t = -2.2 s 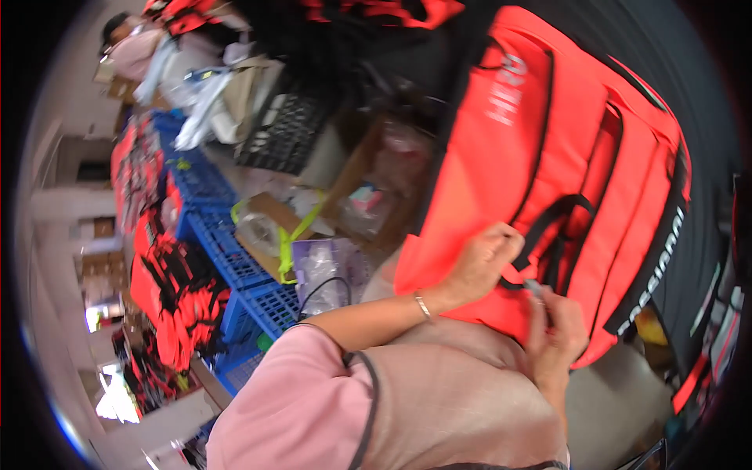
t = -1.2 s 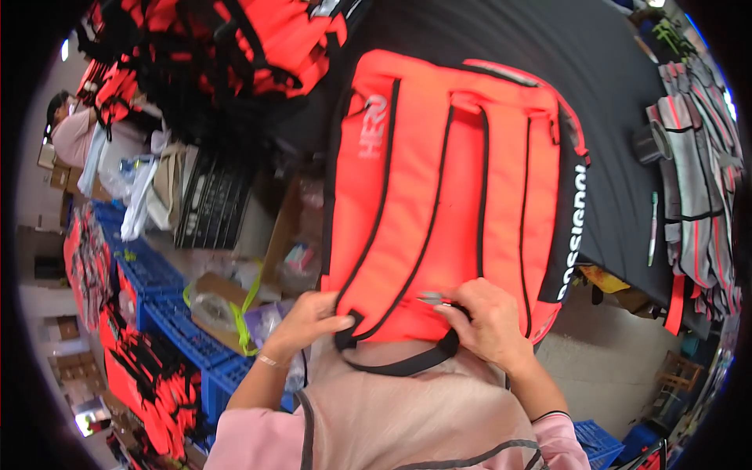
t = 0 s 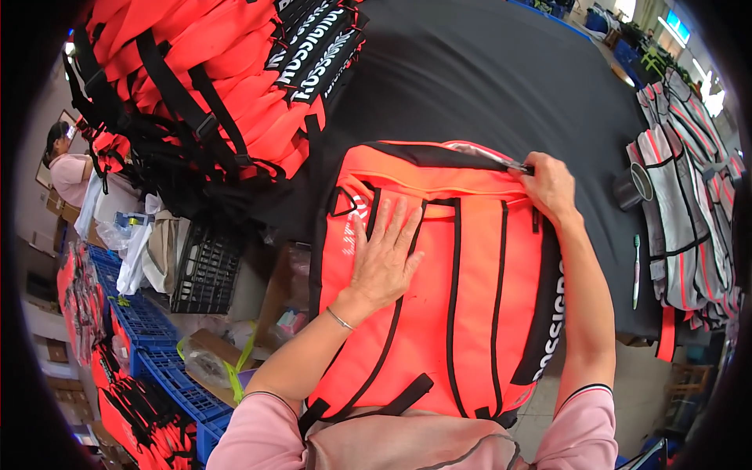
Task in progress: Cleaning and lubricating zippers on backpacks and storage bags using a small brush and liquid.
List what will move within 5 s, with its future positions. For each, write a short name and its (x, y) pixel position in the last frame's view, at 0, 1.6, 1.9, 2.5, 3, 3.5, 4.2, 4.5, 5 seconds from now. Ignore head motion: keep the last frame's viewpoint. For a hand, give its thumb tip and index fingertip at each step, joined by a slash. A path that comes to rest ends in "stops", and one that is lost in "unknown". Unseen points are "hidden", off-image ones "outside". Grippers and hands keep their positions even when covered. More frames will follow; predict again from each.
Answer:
neon red Rossignol backpack: (437, 282) (451, 279) (467, 289) (460, 311) (437, 310) (455, 279) (424, 261) stops
thread snips with orange cord: (521, 168) (394, 170) (514, 253) (523, 262) (483, 257) (474, 251) (606, 235) stops
white and green toothbrush: (636, 271) (636, 271) (636, 271) (636, 271) (636, 271) (636, 271) (636, 258) (652, 253) (645, 192)
left hand: (419, 254)/(416, 206) (368, 347)/(359, 320) (384, 375)/(363, 339) (392, 384)/(351, 327) (392, 292)/(391, 282) (356, 258)/(364, 254) (294, 242)/(292, 239) (296, 240)/(295, 243) (295, 244)/(294, 247)
right hand: (516, 169)/(529, 170) (377, 197)/(394, 207) (488, 256)/(487, 254) (501, 257)/(501, 262) (457, 255)/(468, 259) (451, 251)/(457, 256) (622, 259)/(628, 255) (641, 266)/(647, 263) (646, 193)/(644, 196)

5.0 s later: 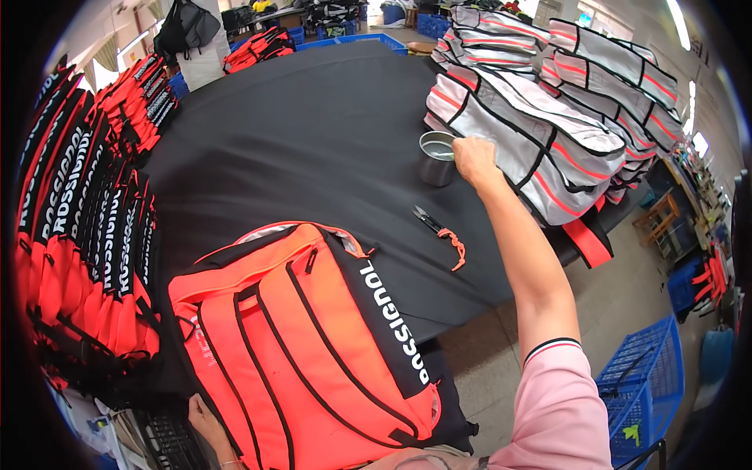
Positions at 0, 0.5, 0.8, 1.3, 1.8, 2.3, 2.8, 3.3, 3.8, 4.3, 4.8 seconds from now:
neon red Rossignol backpack: (303, 347) (308, 349) (301, 354) (272, 361) (271, 362) (269, 362) (267, 363) (274, 364) (256, 366) (262, 362) (265, 360)
white and green toothbrush: (451, 153) (469, 158) (478, 150) (401, 187) (282, 269) (325, 263) (321, 264) (250, 270) (222, 291) (248, 284) (245, 265)
left hand: (199, 395)/(202, 397) (204, 395)/(200, 387) (224, 404)/(183, 368) (280, 284)/(247, 250) unknown
right hand: (462, 148)/(463, 152) (481, 158)/(480, 159) (486, 157)/(489, 159) (423, 194)/(424, 187) (310, 260)/(312, 254) (349, 260)/(352, 253) (349, 256)/(351, 251) (291, 258)/(287, 253) (261, 278)/(257, 277) (284, 271)/(281, 269) (289, 254)/(286, 252)

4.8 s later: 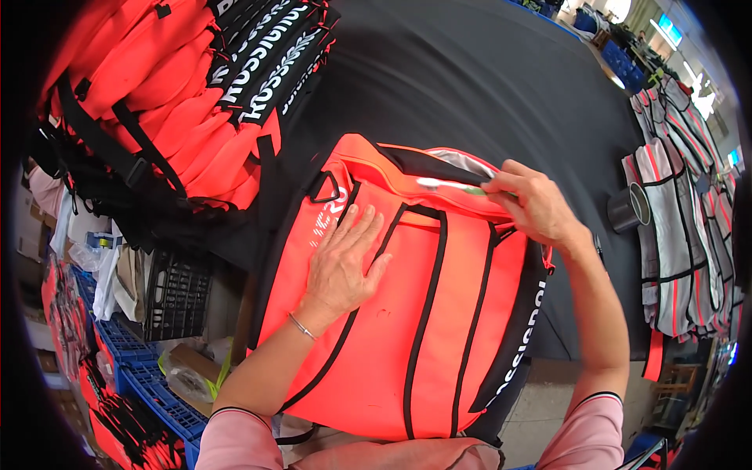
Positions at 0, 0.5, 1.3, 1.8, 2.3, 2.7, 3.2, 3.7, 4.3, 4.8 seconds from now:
neon red Rossignol backpack: (399, 294) (395, 293) (402, 296) (409, 294) (396, 304) (395, 309) (426, 352) (512, 170) (385, 298) hidden
white and green toothbrush: (466, 188) (437, 200) (482, 202) (613, 233) (631, 273) (636, 282) stops
left hand: (387, 256)/(379, 214) (383, 253)/(378, 217) (375, 251)/(371, 217) (361, 242)/(360, 209) (343, 248)/(329, 215) (322, 303)/(271, 265) (278, 307)/(210, 251) (228, 93)/(241, 102) (269, 334)/(291, 300) unknown
right hand: (497, 202)/(493, 198) (467, 207)/(461, 200) (511, 207)/(510, 206) (611, 257)/(611, 248) (620, 284)/(627, 275) (530, 307)/(531, 307) (670, 298)/(672, 274) (683, 228)/(677, 209) (522, 296)/(537, 266) (706, 254)/(702, 237)

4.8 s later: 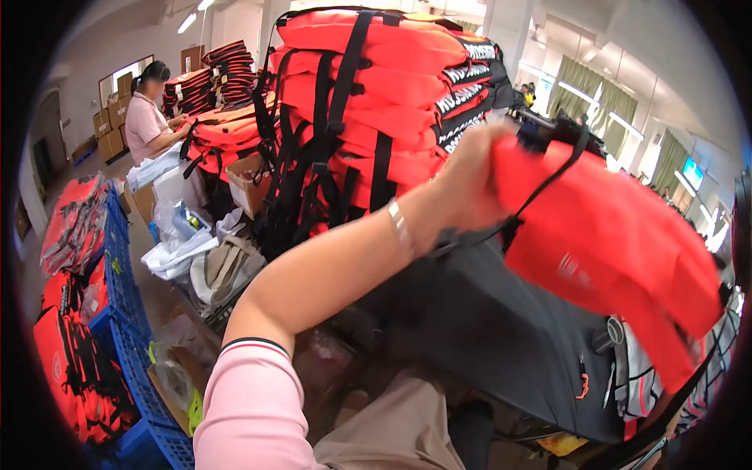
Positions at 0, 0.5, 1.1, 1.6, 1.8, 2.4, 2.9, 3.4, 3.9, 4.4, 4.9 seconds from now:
neon red Rossignol backpack: (605, 235) (519, 16) (373, 48) (365, 24) (365, 24) (365, 24) (365, 24) (365, 24) (365, 24) (365, 24) hidden
pale pink inside-out bag: hidden hidden hidden hidden (663, 323) (658, 331) (676, 320) (730, 286) (689, 212) (576, 179) (547, 299)
left hand: (497, 115)/(535, 135) outside (280, 32)/(281, 11) unknown
right hand: (670, 348)/(666, 338) outside (481, 22)/(458, 20) (443, 72)/(469, 68) (527, 173)/(541, 168) (654, 362)/(666, 356) (686, 342)/(685, 353) unknown

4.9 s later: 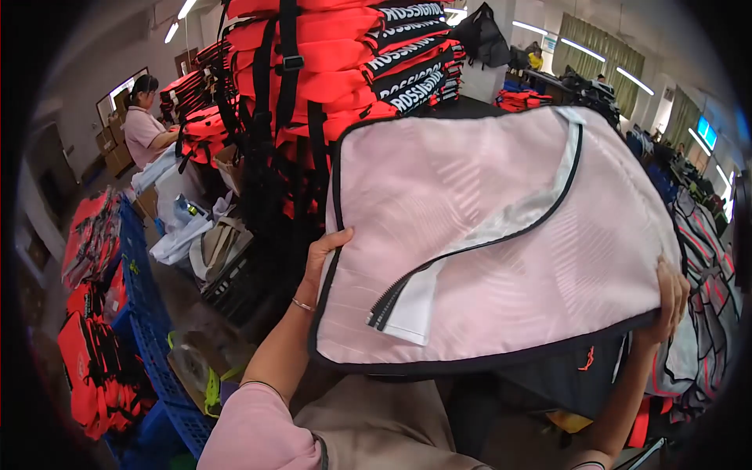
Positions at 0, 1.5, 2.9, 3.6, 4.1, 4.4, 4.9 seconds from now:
pale pink inside-out bag: (493, 241) (462, 232) (415, 281) (447, 294) stops
left hand: (338, 232)/(357, 232) (412, 315)/(405, 297) (368, 346)/(354, 344) unknown
right hand: (641, 286)/(657, 263) (491, 302)/(496, 286) (464, 305)/(476, 309) (502, 362)/(502, 366) (530, 382)/(527, 376) (541, 453)/(524, 440) (524, 445)/(516, 431)

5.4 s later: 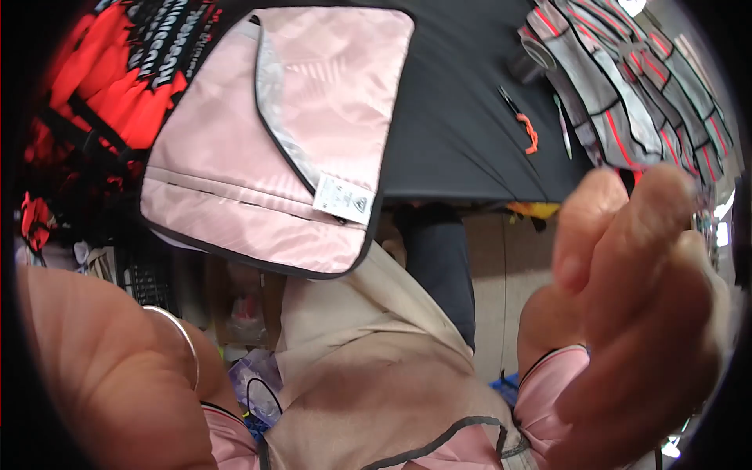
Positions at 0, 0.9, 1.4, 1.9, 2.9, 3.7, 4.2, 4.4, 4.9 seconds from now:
thread snips with orange cord: (516, 110) (516, 110) (516, 110) (516, 110) hidden (214, 247) (230, 240) (215, 243) (267, 227)
pale pink inside-out bag: (280, 141) (280, 125) (284, 141) (317, 132) (321, 162) stops
right hand: (662, 299)/(615, 260) (292, 237)/(278, 207) (336, 140)/(321, 126) (388, 161)/(388, 149) (401, 111)/(388, 84) (313, 233)/(303, 204) (319, 227)/(310, 202) (312, 228)/(300, 204) (337, 208)/(332, 189)

